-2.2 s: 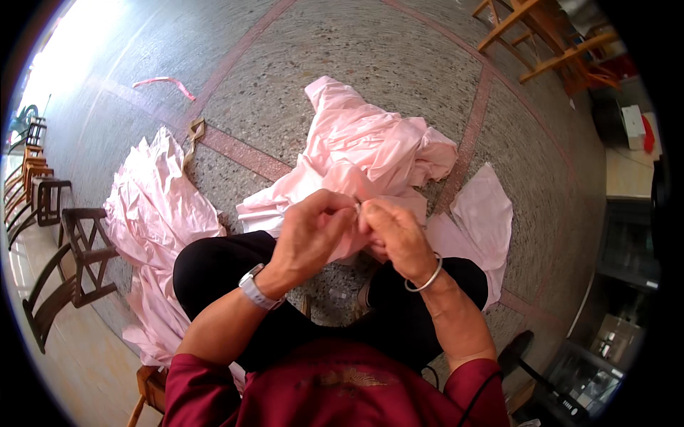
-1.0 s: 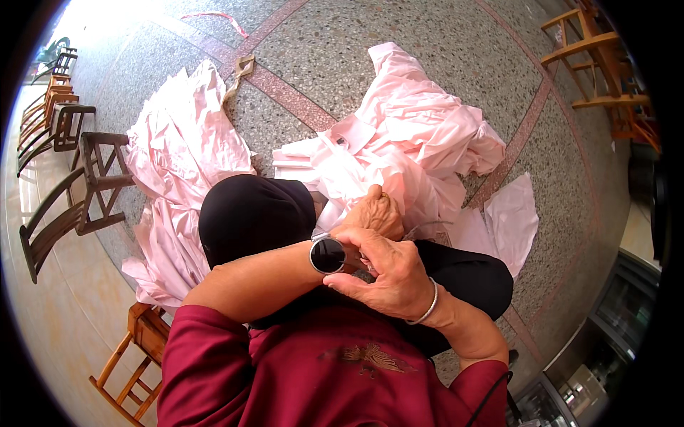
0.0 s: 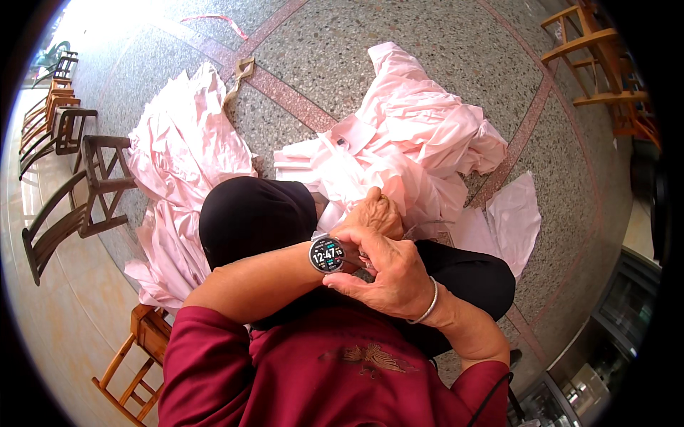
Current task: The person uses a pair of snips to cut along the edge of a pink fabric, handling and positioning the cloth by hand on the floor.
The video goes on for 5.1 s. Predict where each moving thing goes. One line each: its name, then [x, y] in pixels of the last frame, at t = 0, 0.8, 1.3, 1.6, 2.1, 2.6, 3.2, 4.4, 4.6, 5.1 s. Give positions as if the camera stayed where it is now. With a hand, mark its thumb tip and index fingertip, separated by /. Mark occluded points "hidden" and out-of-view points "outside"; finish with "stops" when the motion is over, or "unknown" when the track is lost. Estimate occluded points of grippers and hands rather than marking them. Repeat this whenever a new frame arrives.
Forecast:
pink fabric piece: [402, 184] [416, 168] [419, 180] [427, 178] [438, 178] [447, 181] [467, 198] [441, 182] [440, 181] [444, 174]
small metal snips: hidden hidden [454, 190] [469, 193] [482, 198] [495, 205] [523, 210] [455, 204] [455, 203] [451, 199]
left hand: [381, 232]/[374, 233] [398, 189]/[396, 188] [398, 181]/[404, 170] [411, 205]/[413, 192] [414, 174]/[417, 163] [415, 179]/[423, 162] [459, 214]/[452, 208] [436, 181]/[437, 193] [435, 180]/[435, 194] [443, 201]/[444, 201]
right hand: [329, 281]/[343, 236] [407, 202]/[415, 192] [441, 198]/[444, 197] [455, 200]/[460, 202] [465, 201]/[467, 198] [474, 206]/[482, 209] [504, 207]/[512, 213] [455, 213]/[455, 230] [454, 213]/[452, 226] [453, 208]/[445, 228]

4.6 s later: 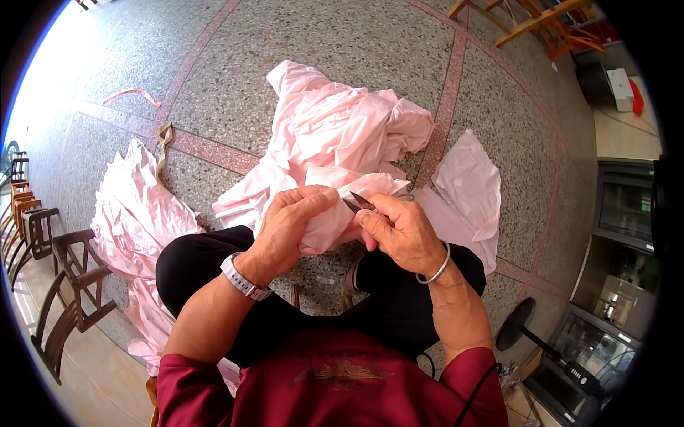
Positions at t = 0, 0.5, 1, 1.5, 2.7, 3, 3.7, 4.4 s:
small metal snips: [360, 205] [352, 203] [335, 223] [330, 266] [379, 185] [397, 165] [365, 202] [357, 206]
left hand: [329, 191]/[337, 204] [343, 209]/[348, 208] [335, 220]/[338, 211] [333, 211]/[337, 209] [342, 211]/[348, 208] [332, 199]/[343, 205] stops
right hand: [360, 215]/[367, 228] [356, 211]/[357, 233] [335, 239]/[344, 254] [335, 280]/[342, 275] [364, 193]/[367, 202] [386, 175]/[382, 179] [367, 215]/[354, 200] [358, 215]/[351, 223]

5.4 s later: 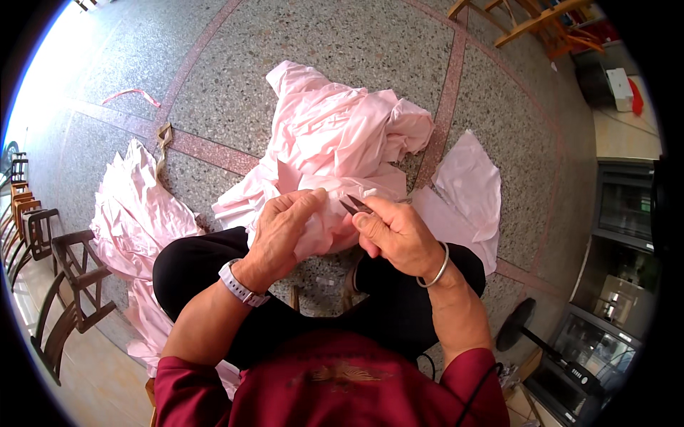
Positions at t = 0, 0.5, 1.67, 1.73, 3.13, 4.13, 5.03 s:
pink fabric piece: [333, 192] [333, 194] [334, 194] [319, 184] [341, 182] [359, 188] [353, 192]
small metal snips: [356, 207] [355, 208] [397, 210] [388, 203] [410, 181] [446, 172] [412, 183]
left hand: [317, 190]/[330, 212] [320, 189]/[335, 212] [346, 199]/[344, 223] [351, 199]/[349, 222] [344, 201]/[341, 205] [327, 224]/[318, 215] [321, 202]/[332, 210]
right hand: [358, 212]/[349, 220] [355, 214]/[349, 224] [362, 201]/[366, 196] [367, 200]/[370, 198] [384, 180]/[389, 185] [423, 169]/[427, 169] [402, 183]/[396, 179]

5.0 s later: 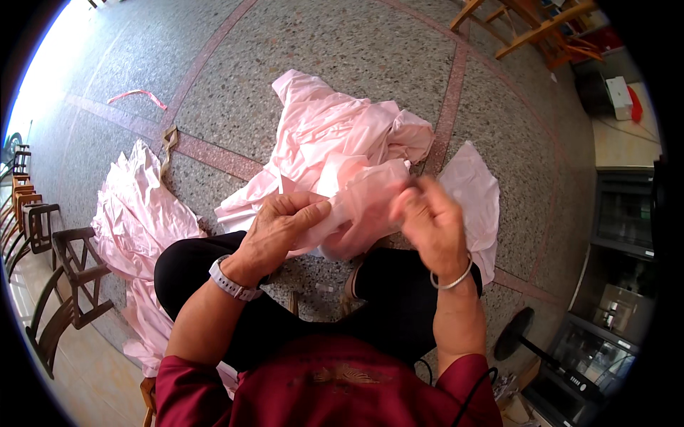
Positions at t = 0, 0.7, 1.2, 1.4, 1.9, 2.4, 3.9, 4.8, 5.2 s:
pink fabric piece: [358, 197] [357, 188] [354, 189] [357, 188] [359, 190] [359, 198] [345, 184] stops
small metal snips: [415, 190] [357, 216] [354, 217] [353, 214] [336, 219] [317, 248] [355, 210] [397, 183] [403, 172]
left hand: [327, 206]/[337, 215] [327, 209]/[338, 214] [327, 208]/[339, 218] [329, 210]/[340, 218] [324, 212]/[329, 220] [326, 214]/[329, 221] [319, 197]/[323, 204] [348, 218]/[335, 212] [352, 223]/[345, 217]
right hand: [405, 189]/[399, 186] [358, 225]/[349, 227] [355, 228]/[349, 229] [354, 223]/[351, 234] [336, 232]/[333, 249] [319, 264]/[316, 259] [344, 218]/[346, 193] [379, 192]/[378, 199] [386, 179]/[383, 189]

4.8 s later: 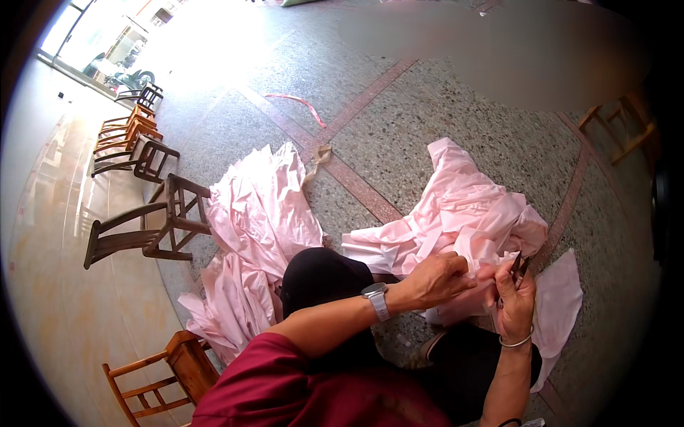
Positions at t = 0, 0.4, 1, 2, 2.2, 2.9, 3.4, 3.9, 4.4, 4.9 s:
pink fabric piece: [476, 258] [478, 259] [481, 260] [477, 266] [479, 271] [483, 272] [484, 269] [495, 280] [478, 263] [474, 257]
small metal snips: [518, 268] [525, 261] [531, 268] [544, 276] [530, 264] [566, 246] [574, 247] [561, 239] [540, 245] [571, 250]
left hand: [469, 285]/[461, 277] [470, 290]/[467, 284] [474, 288]/[472, 284] [450, 237]/[449, 233] [450, 239]/[449, 236] [428, 244]/[431, 235] [403, 219]/[410, 215] [448, 274]/[463, 248] [466, 315]/[452, 306] [481, 248]/[488, 244]
right hand: [505, 270]/[500, 276] [512, 263]/[506, 270] [519, 261]/[514, 267] [525, 281]/[524, 271] [519, 259]/[521, 244] [553, 246]/[549, 250] [565, 243]/[558, 252] [554, 237]/[545, 242] [528, 245]/[524, 251] [555, 249]/[550, 240]

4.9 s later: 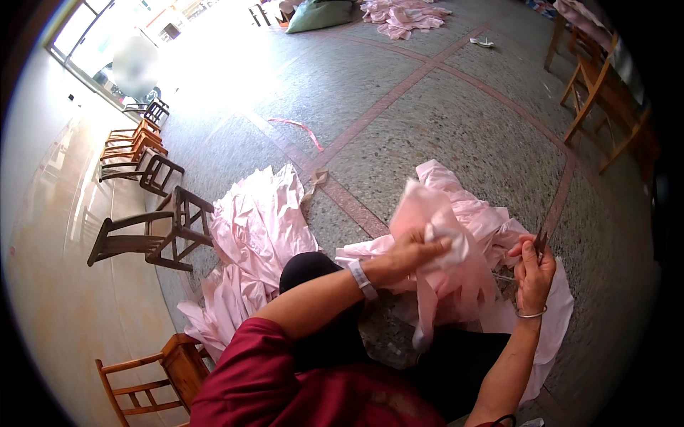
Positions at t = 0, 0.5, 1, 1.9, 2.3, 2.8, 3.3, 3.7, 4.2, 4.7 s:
pink fabric piece: [447, 256] [434, 237] [452, 248] [459, 262] [450, 265] [448, 256] [444, 255] [443, 255] [442, 259] [439, 267]
small metal snips: [540, 244] [495, 250] [530, 248] [513, 238] [508, 226] [487, 274] [497, 265] [495, 267] [476, 268] [471, 267]
left hand: [452, 247]/[459, 245] [445, 252]/[454, 234] [435, 237]/[432, 250] [442, 286]/[438, 276] [438, 254]/[446, 253] [432, 239]/[443, 239] [428, 234]/[409, 246] [403, 230]/[398, 207] [444, 273]/[454, 256] [443, 271]/[445, 267]
right hand: [523, 246]/[519, 238] [481, 255]/[483, 252] [526, 239]/[524, 238] [502, 231]/[504, 234] [494, 228]/[490, 227] [466, 277]/[476, 252] [482, 263]/[483, 262] [482, 263]/[483, 262] [463, 268]/[466, 263] [459, 268]/[462, 266]

